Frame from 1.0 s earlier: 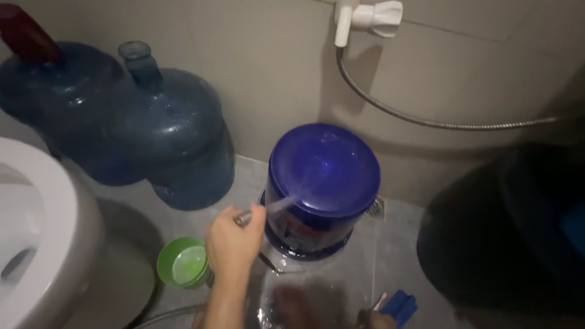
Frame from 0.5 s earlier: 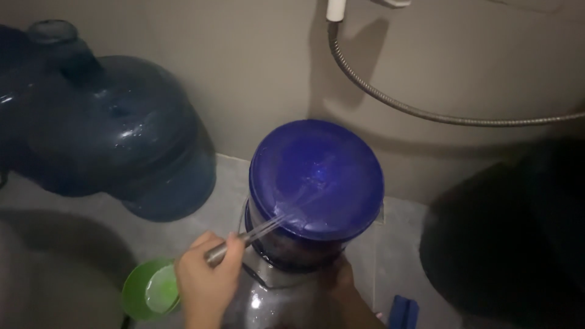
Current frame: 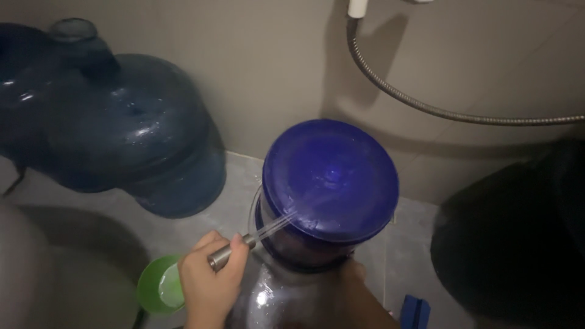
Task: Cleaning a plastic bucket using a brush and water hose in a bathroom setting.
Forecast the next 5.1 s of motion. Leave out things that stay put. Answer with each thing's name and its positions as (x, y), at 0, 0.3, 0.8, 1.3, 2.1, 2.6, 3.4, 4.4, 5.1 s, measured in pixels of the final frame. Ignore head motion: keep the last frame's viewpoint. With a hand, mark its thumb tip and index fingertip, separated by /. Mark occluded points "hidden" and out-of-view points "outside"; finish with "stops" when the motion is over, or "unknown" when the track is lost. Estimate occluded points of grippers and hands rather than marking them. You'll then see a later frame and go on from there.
blue plastic bucket: (326, 194) (329, 210) (299, 266) outside outside outside (332, 259) hidden (403, 293)
metal hose sprayer: (226, 254) (214, 271) (184, 312) outside (232, 297) (295, 316) (257, 289) (167, 302) (140, 292)
left hand: (239, 236)/(237, 248) (228, 254)/(224, 266) (204, 287)/(200, 308) (226, 309)/outside (251, 284)/(233, 296) (316, 307)/(301, 312) (276, 272)/(264, 292) (188, 292)/(180, 305) (157, 279)/(148, 286)
right hand: (351, 249)/(340, 251) (373, 257)/(360, 258) (380, 213)/(392, 214) (361, 234)/(362, 220) (290, 318)/(294, 280) (311, 294)/(308, 288) (417, 256)/(417, 268) outside outside

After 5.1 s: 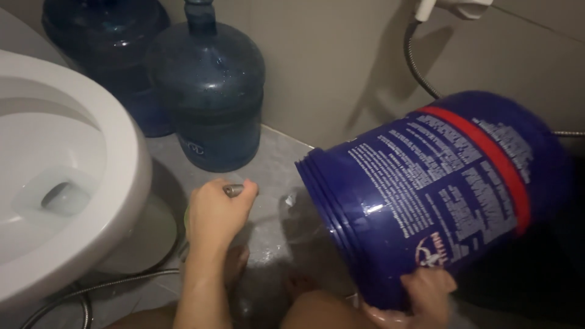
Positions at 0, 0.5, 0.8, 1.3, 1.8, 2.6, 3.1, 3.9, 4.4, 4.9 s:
blue plastic bucket: (430, 196) (427, 226) (383, 184) (319, 146) stops
metal hose sprayer: (234, 190) (223, 216) (243, 256) (290, 266) (366, 278) (357, 271) (355, 280) (343, 265) (243, 278) (191, 287)
pink toothbrush: (372, 298) (372, 298) (372, 298) (372, 298) (372, 298) (372, 298) (372, 298) (341, 303) (344, 273) (344, 273)
small green plastic cup: (207, 223) (207, 223) (207, 223) (207, 223) (207, 223) (207, 223) (207, 223) (207, 223) (207, 223) (195, 231)
left hand: (250, 182)/(236, 190) (236, 206)/(233, 224) (256, 247)/(243, 258) (306, 263)/(288, 264) (388, 281)/(366, 274) (377, 274)/(356, 270) (375, 281)/(354, 284) (358, 259)/(345, 274) (255, 264)/(244, 265) (184, 285)/(200, 297)
right hand: (386, 302)/(406, 281) (477, 305)/(513, 289) (465, 221)/(471, 215) (352, 186)/(342, 182) (351, 239)/(352, 239) (344, 265)/(343, 260) (357, 295)/(364, 294) (340, 290)/(338, 282) (246, 241)/(250, 248) (216, 231)/(231, 240)

